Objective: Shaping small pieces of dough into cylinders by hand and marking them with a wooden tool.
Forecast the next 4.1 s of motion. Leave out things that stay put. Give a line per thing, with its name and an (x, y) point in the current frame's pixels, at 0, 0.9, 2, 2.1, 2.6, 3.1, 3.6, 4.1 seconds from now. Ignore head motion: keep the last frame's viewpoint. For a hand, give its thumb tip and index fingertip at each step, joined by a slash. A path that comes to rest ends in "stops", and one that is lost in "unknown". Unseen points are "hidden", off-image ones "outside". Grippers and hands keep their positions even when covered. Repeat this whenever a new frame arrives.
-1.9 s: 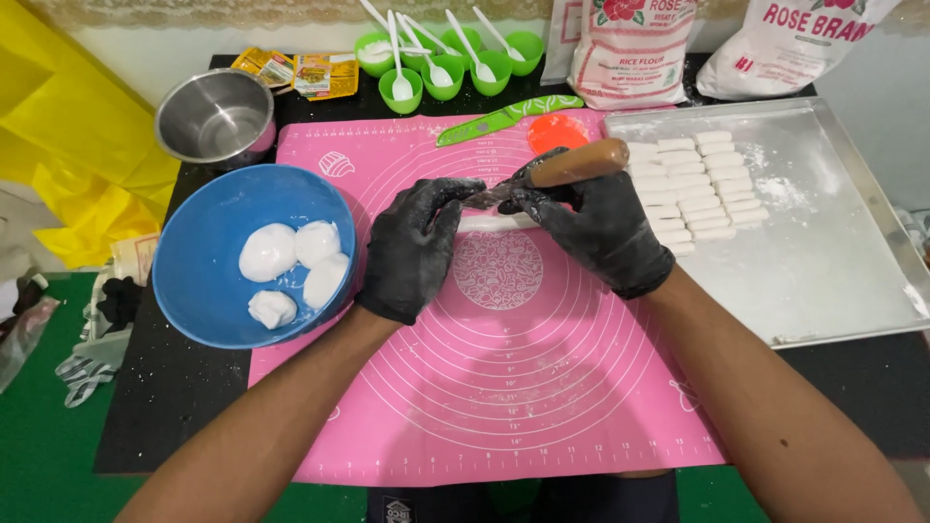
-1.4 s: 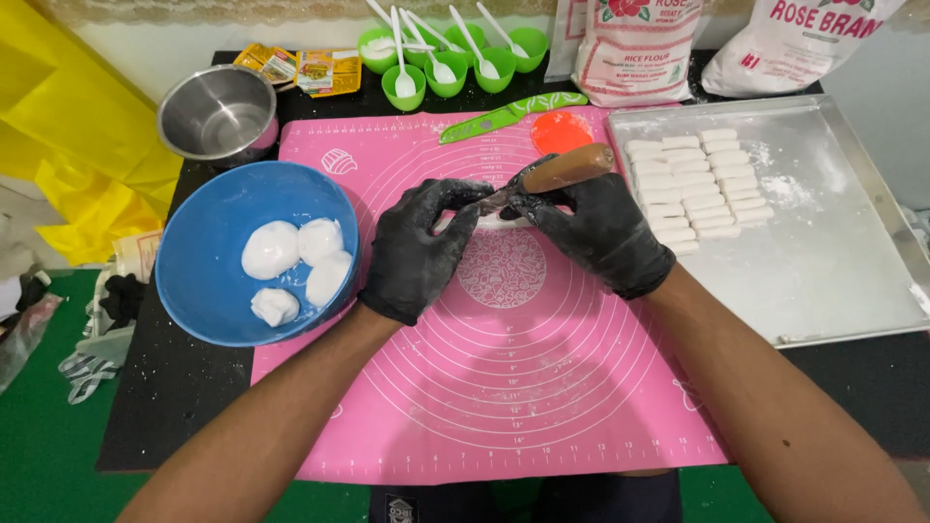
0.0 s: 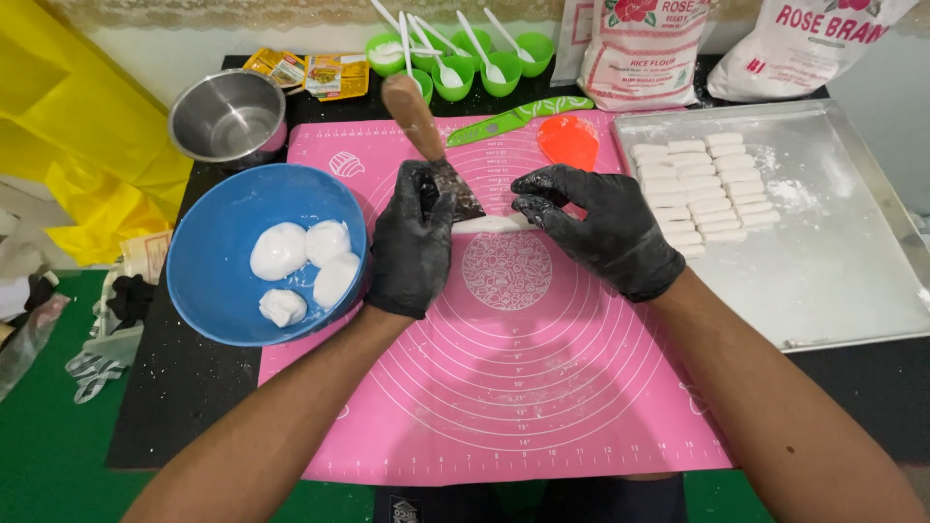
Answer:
metal scraper with wooden handle: (434, 155) (428, 156) (567, 161) (581, 142) (597, 155) (596, 159) (583, 170) (614, 144)
left hand: (457, 192)/(436, 168) (458, 191)/(419, 163) (502, 207)/(498, 188) (496, 201)/(491, 181) (493, 211)/(492, 193) stops
right hand: (523, 200)/(522, 181) (521, 206)/(519, 187) (541, 170)/(539, 151) (561, 151)/(560, 135) (574, 160)/(583, 129) (581, 166)/(580, 150) (567, 177)/(561, 171) (593, 145)/(601, 125)

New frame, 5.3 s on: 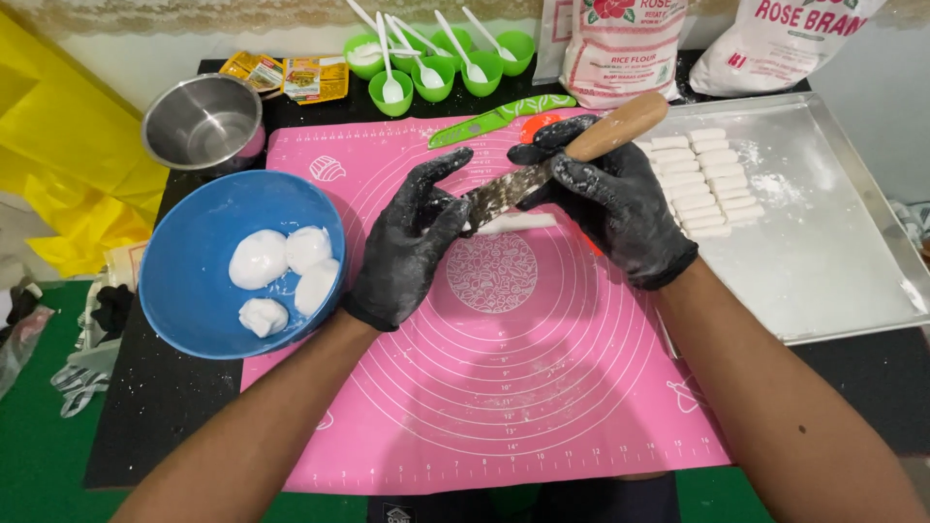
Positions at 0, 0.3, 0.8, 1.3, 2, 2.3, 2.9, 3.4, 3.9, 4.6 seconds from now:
metal scraper with wooden handle: (564, 160) (588, 151) (567, 172) (565, 172) (555, 178) (551, 176) (540, 172) (536, 171) (537, 172) (544, 181)
left hand: (466, 204)/(461, 155) (455, 203)/(448, 157) (428, 201)/(451, 181) (414, 207)/(452, 184) (444, 212)/(440, 178) (451, 214)/(441, 170) (458, 213)/(450, 174) (460, 218)/(451, 178) (461, 218)/(451, 177) (445, 213)/(454, 181)
right hand: (544, 161)/(543, 125) (570, 152)/(565, 127) (541, 175)/(544, 148) (527, 177)/(532, 149) (512, 187)/(520, 155) (529, 191)/(531, 165) (513, 192)/(512, 172) (509, 192)/(506, 167) (520, 195)/(514, 160) (510, 188)/(532, 171)

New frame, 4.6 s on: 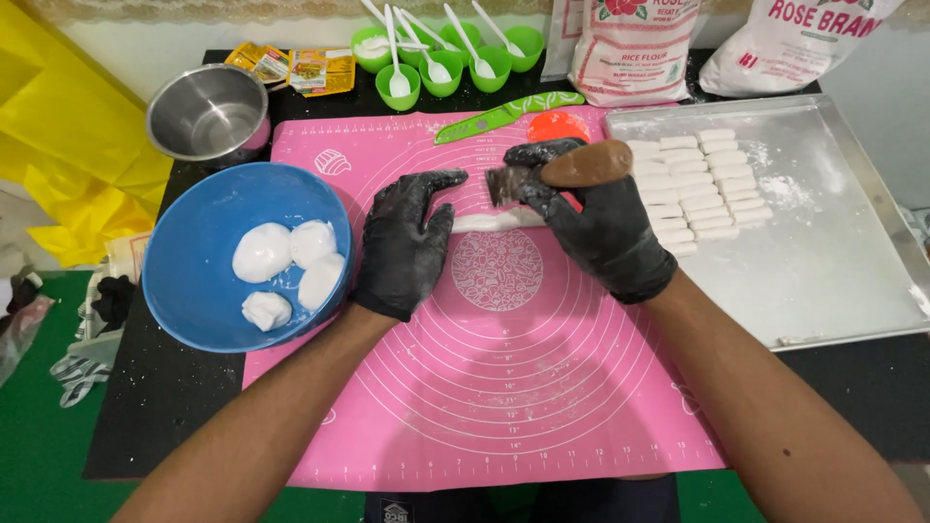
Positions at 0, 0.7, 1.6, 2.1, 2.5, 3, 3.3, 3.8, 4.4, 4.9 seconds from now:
metal scraper with wooden handle: (552, 174) (528, 188) (504, 164) (514, 141) (466, 146) (464, 161) (461, 164) (454, 169) stops
left hand: (451, 204)/(461, 173) (467, 210)/(480, 192) (451, 209)/(467, 184) (429, 187)/(431, 147) (401, 154)/(425, 134) (415, 161)/(442, 167) (421, 166)/(443, 175) (421, 171)/(424, 145) (414, 184)/(414, 133) (426, 185)/(419, 139)
right hand: (517, 181)/(540, 164) (515, 208)/(521, 180) (495, 205)/(500, 165) (504, 167)/(514, 148) (452, 177)/(459, 147) (459, 188)/(462, 163) (457, 189)/(460, 163) (451, 198)/(452, 168) (443, 200)/(443, 153) (445, 193)/(446, 152)

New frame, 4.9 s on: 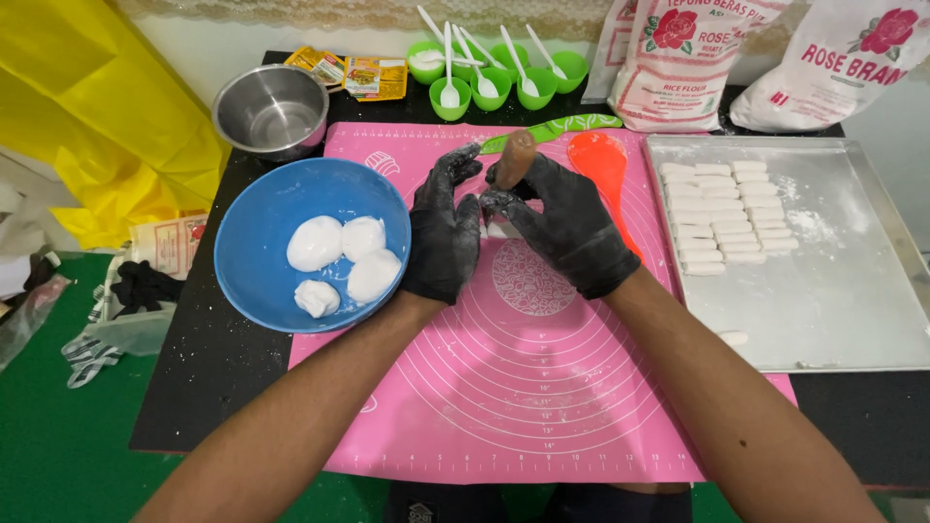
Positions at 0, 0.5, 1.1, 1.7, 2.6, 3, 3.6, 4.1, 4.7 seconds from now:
metal scraper with wooden handle: (504, 180) (634, 91) (604, 131) (612, 129) (602, 143) (609, 136) (604, 131) (592, 148) (588, 152)
left hand: (474, 195)/(472, 151) (477, 204)/(490, 162) (503, 208)/(506, 178) (501, 210)/(505, 181) stops
right hand: (496, 203)/(501, 165) (603, 107)/(613, 77) (599, 141)/(612, 120) (604, 138)/(620, 122) (588, 156)/(605, 137) (600, 145)/(615, 130) (596, 144)/(610, 128) (577, 160)/(585, 135) (571, 166)/(576, 145)

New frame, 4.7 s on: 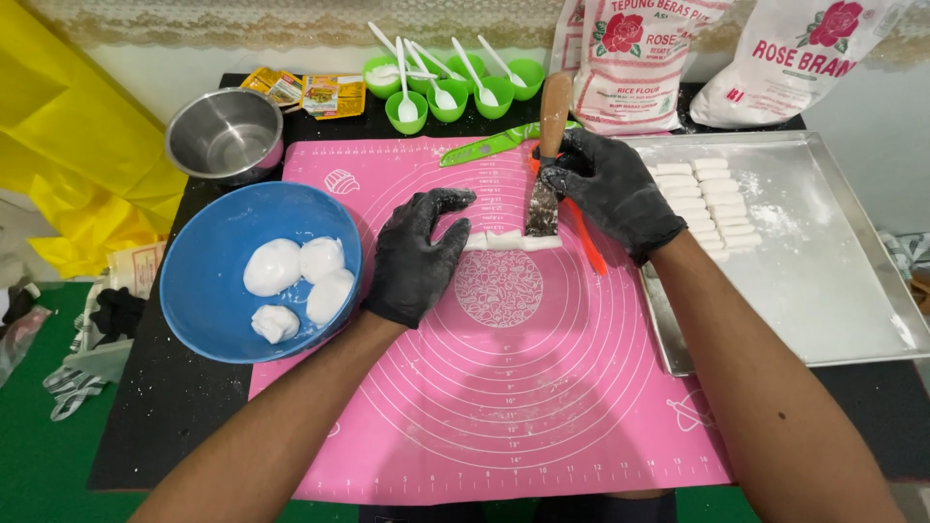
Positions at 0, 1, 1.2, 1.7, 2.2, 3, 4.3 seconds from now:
metal scraper with wooden handle: (549, 157) (546, 182) (546, 196) (550, 263) (558, 150) (541, 167) (599, 178)
small white dough cylinder: (542, 243) (547, 266) (553, 280) (583, 340) (511, 243) (498, 227) (491, 218)
left hand: (470, 222)/(471, 196) (469, 220)/(471, 194) (468, 220)/(472, 194) (478, 218)/(482, 189) (486, 212)/(517, 224) (481, 205)/(505, 215) (473, 205)/(502, 205)
right hand: (533, 172)/(538, 151) (534, 199)/(538, 181) (538, 211)/(538, 191) (562, 268)/(535, 234) (547, 177)/(556, 137) (538, 182)/(560, 163) (612, 172)/(605, 157)

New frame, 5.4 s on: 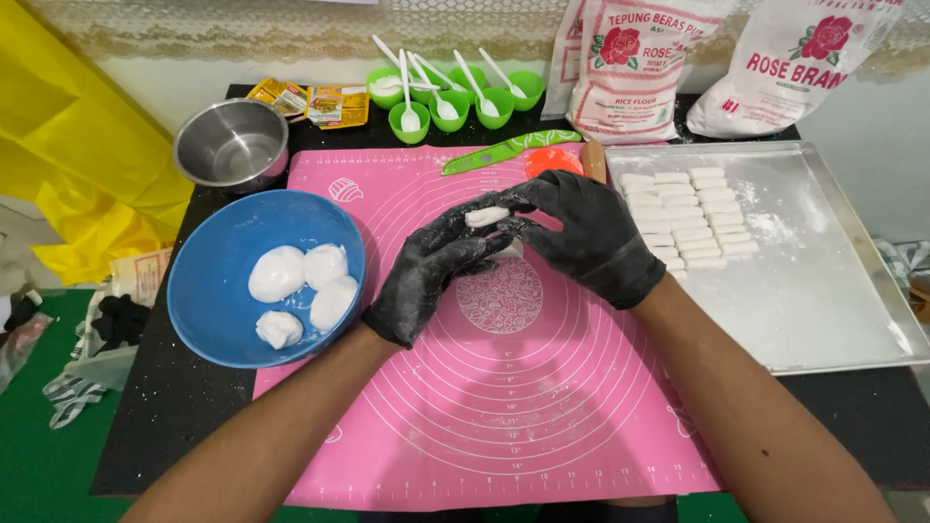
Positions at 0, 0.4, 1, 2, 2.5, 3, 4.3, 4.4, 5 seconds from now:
left hand: (486, 240)/(497, 202) (484, 234)/(495, 199) (492, 235)/(497, 209) (468, 228)/(490, 213) (479, 232)/(509, 213) (459, 217)/(488, 208) (459, 212)/(482, 198) (455, 222)/(478, 211) (462, 225)/(486, 212)
right hand: (510, 220)/(513, 194) (506, 229)/(502, 191) (496, 232)/(499, 199) (488, 243)/(492, 190) (483, 252)/(489, 201) (488, 241)/(493, 198) (488, 232)/(497, 192) (487, 241)/(490, 203) (490, 254)/(491, 203)

